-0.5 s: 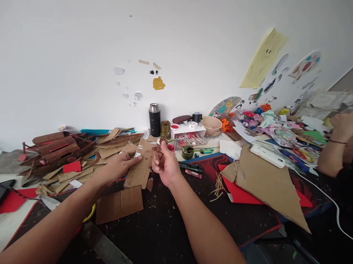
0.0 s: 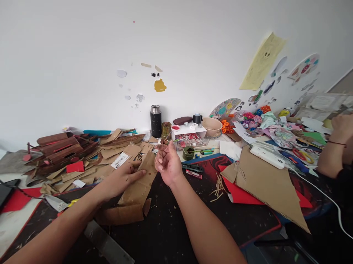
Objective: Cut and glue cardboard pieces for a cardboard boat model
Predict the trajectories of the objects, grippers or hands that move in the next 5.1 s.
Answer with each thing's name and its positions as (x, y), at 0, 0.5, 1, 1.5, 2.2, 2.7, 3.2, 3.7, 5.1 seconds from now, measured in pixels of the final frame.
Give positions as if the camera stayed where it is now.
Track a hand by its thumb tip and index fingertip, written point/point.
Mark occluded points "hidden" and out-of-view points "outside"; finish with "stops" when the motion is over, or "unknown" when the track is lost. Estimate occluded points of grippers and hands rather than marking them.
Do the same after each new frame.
brown rectangular cardboard piece: (120, 215) (120, 215) (120, 215) (120, 215) (120, 215) (116, 218) (114, 217) (126, 197) (115, 191)
light tan cardboard strip: (140, 181) (151, 187) (152, 187) (149, 183) (138, 194) stops
left hand: (151, 172)/(144, 174) (159, 172)/(157, 172) (160, 173)/(159, 173) (155, 175)/(154, 175) (125, 214)/(136, 172) (111, 223)/(126, 191) (115, 222)/(126, 191) (126, 206)/(129, 179) (119, 201)/(119, 173)
right hand: (172, 135)/(159, 150) (171, 136)/(159, 148) (170, 135)/(160, 149) (175, 134)/(163, 146) (173, 136)/(163, 147) (169, 140)/(162, 152) (167, 140)/(159, 152) (164, 141)/(158, 153) (157, 143)/(150, 156)

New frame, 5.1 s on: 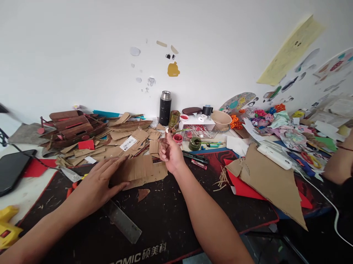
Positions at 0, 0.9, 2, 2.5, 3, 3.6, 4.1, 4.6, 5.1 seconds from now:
brown rectangular cardboard piece: (132, 169) hidden outside hidden hidden (59, 131) (79, 136) (85, 133) (83, 134)
scissors with red and yellow handles: (78, 183) (78, 183) (69, 189) (77, 182) (87, 170) (112, 156) (119, 158) (138, 148) (131, 152)
right hand: (167, 130)/(159, 142) (139, 147)/(142, 159) (78, 199)/(85, 189) (77, 185)/(94, 180) (76, 175)/(95, 170) (109, 157)/(114, 159) (113, 155)/(122, 157) (142, 140)/(135, 148) (134, 146)/(125, 153)

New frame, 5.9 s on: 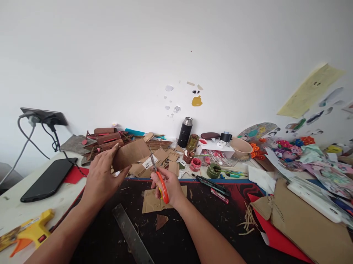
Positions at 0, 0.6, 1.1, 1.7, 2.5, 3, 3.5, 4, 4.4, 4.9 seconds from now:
scissors with red and yellow handles: (158, 176) (158, 176) (158, 176) (158, 175) (158, 175) (158, 176) (167, 171) (162, 175) (163, 174) (161, 176)
right hand: (149, 173)/(147, 173) (148, 173)/(147, 172) (149, 173)/(149, 174) (148, 173)/(150, 176) (146, 175)/(148, 175) (146, 176)/(148, 179) (164, 163)/(159, 170) (165, 165)/(152, 170) (163, 166)/(154, 171) (156, 170)/(152, 175)

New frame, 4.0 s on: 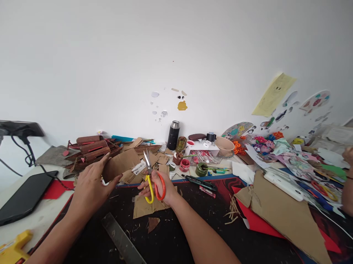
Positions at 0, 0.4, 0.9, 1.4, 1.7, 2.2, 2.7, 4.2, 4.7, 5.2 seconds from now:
right hand: (154, 169)/(142, 175) (152, 169)/(144, 176) (146, 174)/(142, 180) (141, 178)/(138, 180) stops

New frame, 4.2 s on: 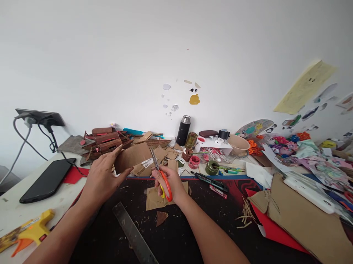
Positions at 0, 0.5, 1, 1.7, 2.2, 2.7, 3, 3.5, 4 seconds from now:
brown rectangular cardboard piece: (133, 158) (134, 158) (135, 158) (135, 158) (144, 164) (149, 172) (149, 172) (146, 168) (147, 168)
scissors with red and yellow handles: (161, 175) (161, 176) (161, 175) (161, 175) (173, 167) (173, 168) (173, 168) (174, 166) (170, 170)
left hand: (130, 164)/(123, 144) (132, 165)/(125, 144) (131, 165)/(126, 145) (132, 166)/(125, 145) (138, 173)/(136, 152) (144, 180)/(145, 159) (143, 179)/(145, 159) (141, 176)/(141, 156) (143, 177)/(140, 156)
right hand: (150, 171)/(149, 174) (150, 172)/(150, 174) (149, 173)/(150, 175) (149, 172)/(152, 177) (169, 157)/(169, 167) (166, 159)/(170, 167) (166, 160)/(168, 167) (169, 158)/(171, 167) (164, 162)/(168, 169)

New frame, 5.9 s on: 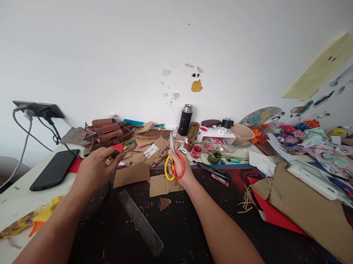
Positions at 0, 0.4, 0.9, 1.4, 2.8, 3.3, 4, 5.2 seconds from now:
brown rectangular cardboard piece: (132, 175) (132, 175) (132, 175) (132, 175) (133, 175) (134, 174) (132, 166) (147, 133)
scissors with red and yellow handles: (173, 158) (169, 160) (153, 174) (119, 165) (139, 212) stops
left hand: (124, 153)/(119, 159) (139, 160)/(141, 158) (148, 165)/(149, 169) (125, 149)/(122, 155) (128, 187)/(132, 161) (127, 184)/(134, 160) (124, 175)/(132, 151) (143, 139)/(144, 122)
right hand: (167, 150)/(170, 157) (163, 152)/(163, 159) (142, 177)/(149, 181) (167, 147)/(164, 156) (173, 146)/(171, 153) (171, 146)/(170, 155) (170, 148)/(168, 155) (164, 152)/(164, 160)

